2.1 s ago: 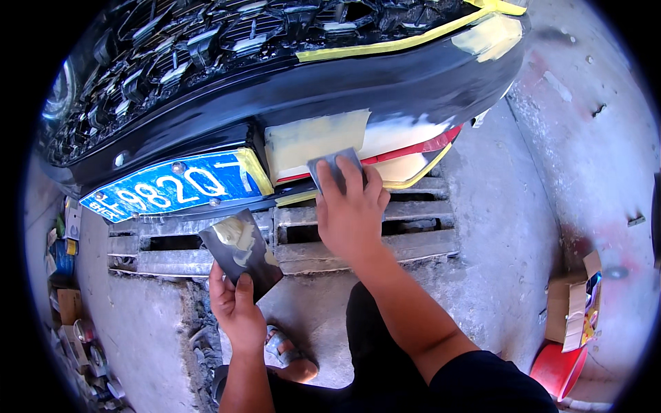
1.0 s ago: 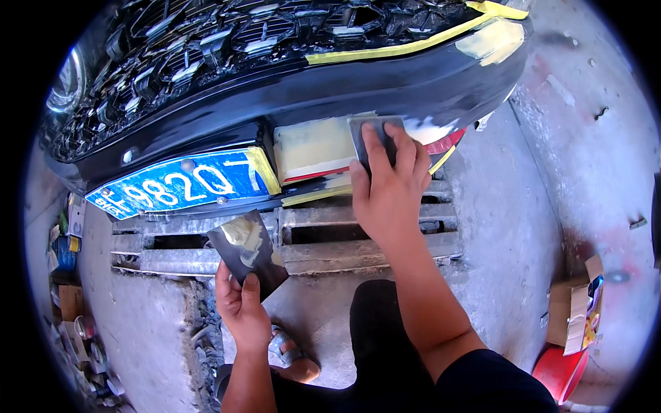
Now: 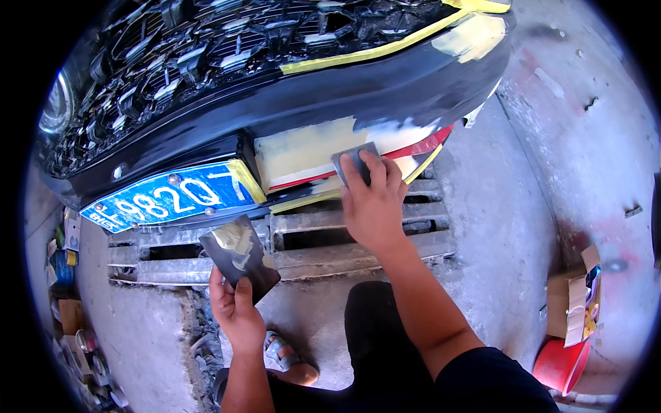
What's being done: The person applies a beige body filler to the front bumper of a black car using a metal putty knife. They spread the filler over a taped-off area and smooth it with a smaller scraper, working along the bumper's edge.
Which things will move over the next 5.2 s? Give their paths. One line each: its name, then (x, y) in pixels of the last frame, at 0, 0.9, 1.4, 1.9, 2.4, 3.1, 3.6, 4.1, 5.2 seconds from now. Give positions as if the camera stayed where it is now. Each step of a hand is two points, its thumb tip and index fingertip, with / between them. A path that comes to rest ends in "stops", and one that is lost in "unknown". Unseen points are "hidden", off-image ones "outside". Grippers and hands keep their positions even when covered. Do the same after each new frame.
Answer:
large metal putty blade with beige filler: (240, 258) (246, 255) (250, 254) (247, 254) (250, 254) (245, 256) (246, 258) (256, 259) (308, 266)
small gray scraper: (357, 167) (377, 132) (371, 141) (364, 152) (364, 173) (346, 174) (345, 146) (325, 240) (352, 287)
left hand: (242, 281)/(222, 256) (249, 278)/(229, 252) (254, 277)/(237, 251) (250, 277)/(230, 250) (252, 276)/(233, 250) (248, 279)/(229, 252) (249, 282)/(229, 254) (253, 279)/(237, 249) (316, 304)/(300, 262)
right hand: (350, 193)/(347, 161) (366, 162)/(373, 126) (356, 165)/(363, 132) (353, 178)/(358, 143) (356, 200)/(358, 167) (338, 201)/(340, 167) (332, 175)/(339, 137) (320, 273)/(313, 233) (364, 286)/(353, 273)

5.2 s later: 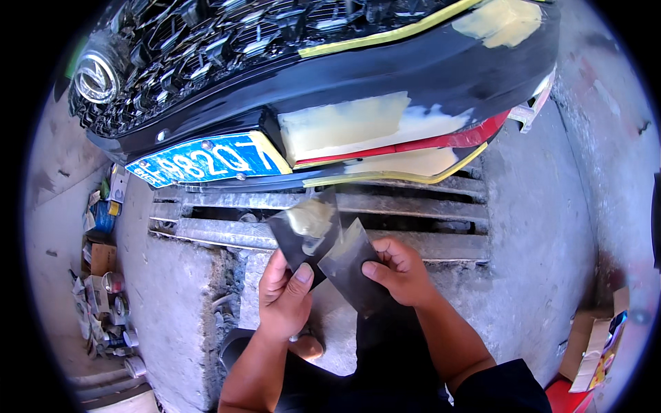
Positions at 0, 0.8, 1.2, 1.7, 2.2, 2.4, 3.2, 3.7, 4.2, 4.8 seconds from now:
large metal putty blade with beige filler: (308, 234) (349, 268) (345, 213) (319, 196) (324, 206) (324, 206) (320, 197) stops
small gray scraper: (356, 266) (396, 241) (419, 186) (436, 157) (431, 116) (431, 117) (415, 140) (417, 152) (414, 136) (402, 144)
left hand: (308, 272)/(302, 229) (330, 272)/(337, 239) (336, 228)/(334, 195) (312, 218)/(307, 192) (316, 223)/(311, 199) (316, 223)/(312, 200) (312, 212)/(308, 189) stops
right hand: (368, 268)/(362, 254) (415, 269)/(388, 247) (421, 225)/(411, 194) (431, 189)/(429, 148) (426, 144)/(422, 110) (427, 150)/(422, 111) (412, 170)/(406, 130) (410, 182)/(410, 142) (412, 165)/(406, 127) (396, 174)/(396, 133)

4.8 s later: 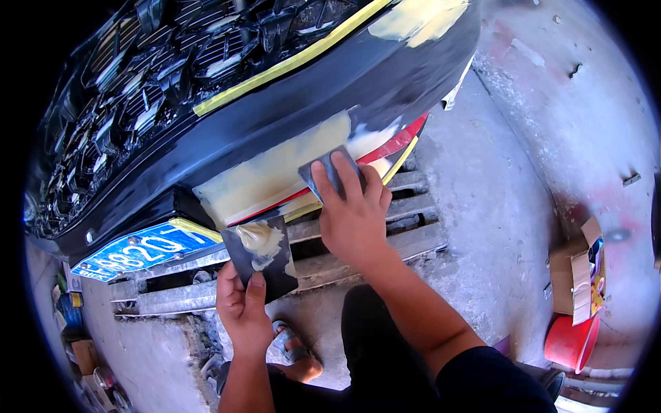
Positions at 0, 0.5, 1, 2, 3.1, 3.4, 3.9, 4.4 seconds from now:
large metal putty blade with beige filler: (259, 258) (261, 259) (255, 266) (265, 264) (278, 258) stops
small gray scraper: (330, 174) (336, 156) (335, 186) (369, 130) (368, 125) (367, 124) (363, 125) (364, 176)
left hand: (256, 277)/(245, 254) (257, 280)/(246, 254) (253, 285)/(239, 260) (261, 281)/(248, 258) (272, 276)/(262, 251) stops
right hand: (333, 208)/(321, 167) (338, 197)/(327, 150) (336, 222)/(326, 179) (380, 161)/(359, 124) (370, 157)/(357, 121) (377, 163)/(359, 125) (370, 164)/(354, 123) (365, 204)/(358, 165)

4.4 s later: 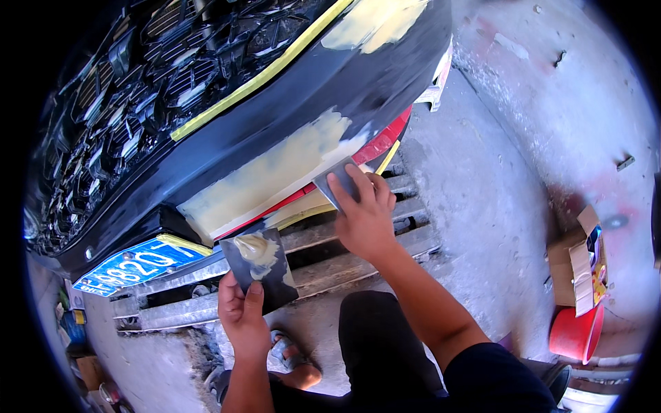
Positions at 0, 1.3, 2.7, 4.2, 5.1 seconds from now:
large metal putty blade with beige filler: (259, 269) (260, 264) (237, 262) (246, 260) (242, 264)
small gray scraper: (342, 185) (291, 261) (375, 132) (331, 183) (336, 131)
left hand: (256, 285)/(246, 265) (265, 290)/(249, 262) (239, 288)/(218, 264) (246, 280)/(228, 256) (236, 284)/(219, 255)
right hand: (345, 212)/(334, 175) (299, 294)/(283, 266) (379, 161)/(363, 132) (327, 211)/(324, 175) (347, 165)/(326, 130)

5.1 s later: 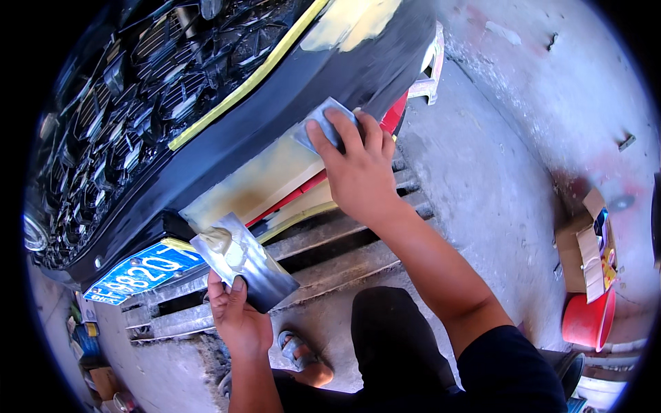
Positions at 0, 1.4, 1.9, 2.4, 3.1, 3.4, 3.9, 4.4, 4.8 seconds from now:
large metal putty blade with beige filler: (244, 263) (249, 262) (253, 261) (252, 265) (249, 269) (242, 272) (237, 273) (241, 273) (234, 276)
small gray scraper: (326, 128) (363, 121) (369, 142) (336, 177) (349, 162) (342, 168) (318, 192) (291, 270) (305, 261)
left hand: (239, 282)/(222, 255) (241, 279)/(227, 255) (246, 278)/(231, 252) (243, 283)/(227, 257) (240, 287)/(225, 263) (236, 291)/(219, 266) (231, 292)/(213, 267) (239, 291)/(221, 265) (239, 298)/(218, 276)
right hand: (340, 160)/(317, 128) (361, 155)/(357, 113) (356, 168)/(363, 127) (332, 206)/(333, 165) (335, 180)/(347, 145) (327, 193)/(338, 155) (307, 215)/(314, 175) (299, 303)/(279, 262) (311, 294)/(300, 263)

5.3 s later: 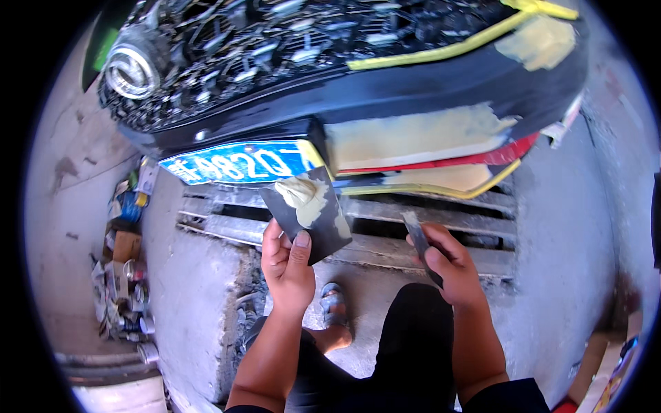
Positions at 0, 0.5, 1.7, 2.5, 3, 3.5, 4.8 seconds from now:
large metal putty blade with beige filler: (307, 214) (225, 184) (206, 118) (208, 121) stops
small gray scraper: (423, 248) (396, 241) (365, 183) (362, 180) (359, 182) (381, 188) (385, 186)
left hand: (303, 240)/(286, 211) (210, 202)/(203, 175) (197, 116)/(222, 85) (201, 119)/(223, 88) unknown
right hand: (426, 255)/(418, 229) (405, 247)/(392, 222) (354, 202)/(353, 181) (351, 199)/(346, 177) (349, 200)/(342, 178) (361, 200)/(360, 190) (369, 208)/(361, 190)

